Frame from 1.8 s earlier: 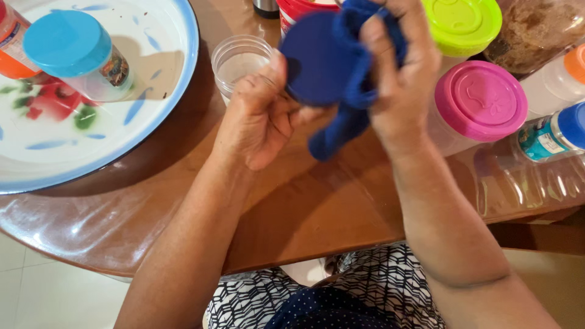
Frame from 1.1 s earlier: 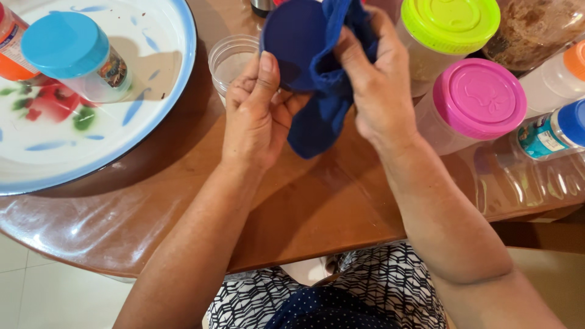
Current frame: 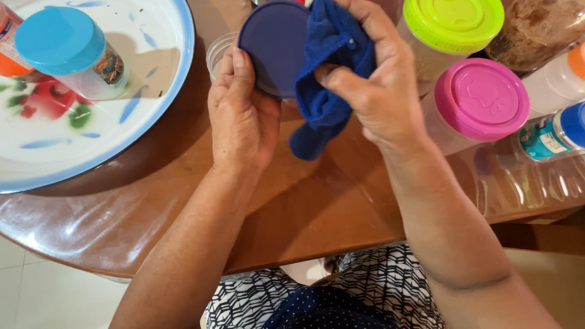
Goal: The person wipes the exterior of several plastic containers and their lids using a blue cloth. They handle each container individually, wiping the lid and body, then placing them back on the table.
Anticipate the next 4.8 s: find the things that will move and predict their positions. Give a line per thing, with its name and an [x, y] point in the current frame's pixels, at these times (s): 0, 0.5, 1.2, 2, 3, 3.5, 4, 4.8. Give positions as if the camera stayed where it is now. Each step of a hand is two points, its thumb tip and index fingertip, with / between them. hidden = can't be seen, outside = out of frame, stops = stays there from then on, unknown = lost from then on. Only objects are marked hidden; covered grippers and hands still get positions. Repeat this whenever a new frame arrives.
dark blue plastic lid: [283, 48] [304, 56] [287, 74] [298, 80] [270, 87] [247, 69] [274, 101] [242, 61]
blue cloth: [329, 73] [329, 86] [315, 114] [351, 131] [337, 148] [331, 111] [341, 94] [330, 109]
left hand: [238, 50]/[258, 30] [283, 76]/[264, 29] [259, 50]/[298, 47] [267, 48]/[307, 63] [225, 37]/[311, 54] [179, 28]/[273, 29] [236, 67]/[308, 80] [171, 23]/[270, 28]
right hand: [323, 68]/[330, 11] [317, 80]/[334, 19] [305, 116]/[291, 86] [328, 109]/[311, 83] [353, 78]/[348, 59] [359, 88]/[351, 78] [389, 32]/[368, 30] [330, 78]/[328, 53]

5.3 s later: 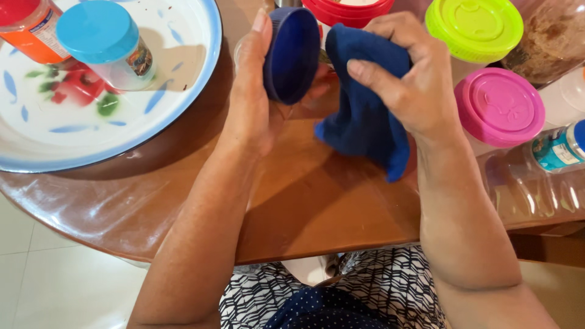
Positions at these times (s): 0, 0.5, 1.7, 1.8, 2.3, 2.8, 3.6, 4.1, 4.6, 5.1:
dark blue plastic lid: [292, 56] [326, 74] [323, 81] [325, 83] [329, 86] [345, 82] [332, 60] [337, 70] [329, 62] [333, 62]
blue cloth: [366, 102] [349, 124] [349, 126] [350, 129] [399, 117] [376, 114] [366, 132] [364, 122] [357, 122] [357, 122]
left hand: [252, 24]/[298, 30] [319, 61]/[328, 33] [319, 78]/[333, 44] [320, 84]/[328, 34] [342, 81]/[324, 65] [323, 63]/[342, 48] [303, 56]/[325, 41] [346, 100]/[342, 55] [335, 91]/[331, 41] [340, 95]/[334, 46]
right hand: [349, 69]/[360, 49] [344, 81]/[346, 50] [340, 77]/[346, 56] [339, 78]/[346, 53] [387, 71]/[385, 47] [359, 59]/[370, 27] [351, 111]/[348, 87] [354, 78]/[353, 53] [342, 76]/[342, 50] [362, 59]/[357, 42]

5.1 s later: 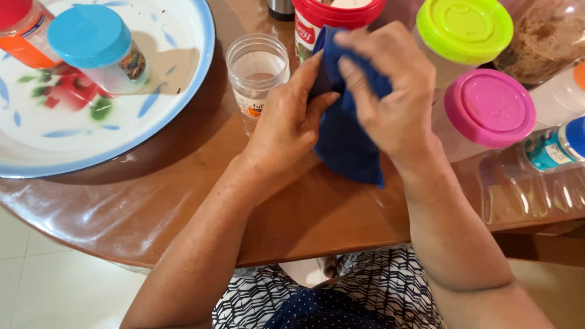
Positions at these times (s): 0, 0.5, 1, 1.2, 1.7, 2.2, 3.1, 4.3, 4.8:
dark blue plastic lid: [325, 64] [334, 50] [306, 35] [329, 53] [329, 63] [328, 74] [324, 100] [317, 88] [312, 74]
blue cloth: [349, 123] [356, 110] [364, 134] [359, 111] [358, 115] [364, 115] [364, 121] [346, 132] [338, 129]
left hand: [332, 97]/[326, 47] [327, 89]/[329, 46] [308, 59]/[304, 18] [324, 77]/[331, 42] [312, 66]/[326, 46] [308, 66]/[330, 49] [302, 56]/[329, 73] [329, 112]/[323, 76] [325, 104]/[326, 57]
right hand: [353, 60]/[348, 43] [363, 35]/[358, 29] [361, 77]/[352, 61] [371, 43]/[378, 33] [363, 48]/[369, 30] [354, 63]/[361, 45] [350, 81]/[348, 50] [329, 96]/[321, 75] [329, 82]/[332, 66]

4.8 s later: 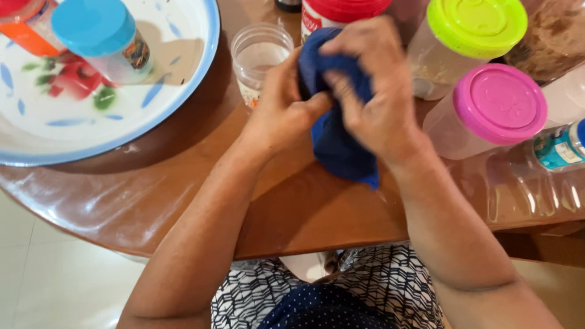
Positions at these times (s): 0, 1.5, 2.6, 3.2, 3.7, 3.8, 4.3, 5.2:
dark blue plastic lid: [317, 66] [317, 65] [344, 64] [340, 91] [326, 95] [338, 100] [343, 101] [336, 99]
blue cloth: [343, 123] [362, 134] [362, 115] [367, 128] [368, 145] [369, 136] [372, 145] [359, 160]
left hand: [329, 97]/[331, 48] [286, 43]/[314, 72] [353, 86]/[341, 56] [347, 105]/[342, 92] [323, 97]/[333, 102] [328, 101]/[344, 107] [320, 93]/[348, 95] [309, 86]/[339, 91]
right hand: [334, 74]/[338, 57] [348, 84]/[346, 68] [361, 57]/[364, 44] [348, 80]/[346, 69] [356, 117]/[349, 103] [357, 87]/[355, 72] [371, 101]/[371, 84] [352, 133]/[353, 114]

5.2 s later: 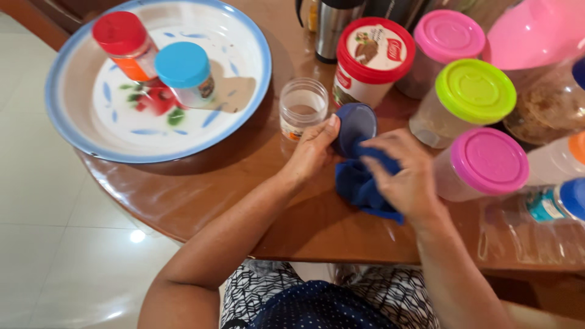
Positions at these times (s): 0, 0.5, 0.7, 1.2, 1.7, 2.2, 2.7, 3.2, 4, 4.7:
dark blue plastic lid: [354, 130] [342, 135] [346, 158] [334, 156] [320, 173] [267, 178] [126, 58] outside outside outside
blue cloth: [367, 183] [367, 187] [369, 181] [348, 181] [340, 222] [273, 242] [158, 109] outside outside outside
left hand: [333, 117]/[357, 124] [323, 129]/[339, 124] [336, 145]/[351, 140] [313, 148]/[334, 143] [287, 156]/[294, 134] [228, 150]/[261, 128] [108, 35]/[138, 26] outside outside outside
right hand: [364, 159]/[366, 144] [362, 159]/[363, 144] [362, 153]/[363, 137] [337, 176]/[337, 163] [349, 179]/[345, 162] [266, 219]/[261, 202] [159, 119]/[136, 85] outside outside outside

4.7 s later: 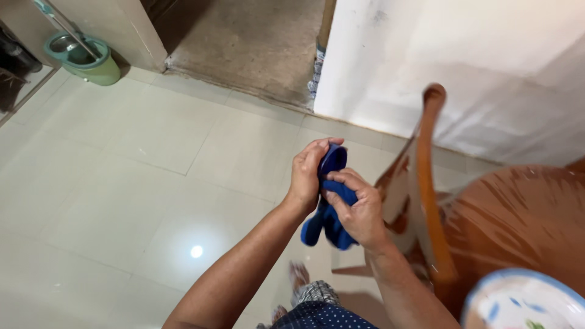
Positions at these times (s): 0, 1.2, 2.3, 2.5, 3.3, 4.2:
dark blue plastic lid: [332, 166] [215, 10] outside outside outside outside
blue cloth: [331, 215] [205, 12] outside outside outside outside
left hand: [322, 146]/[338, 143] outside/[212, 4] outside outside outside outside
right hand: [326, 192]/[327, 180] outside outside outside outside outside

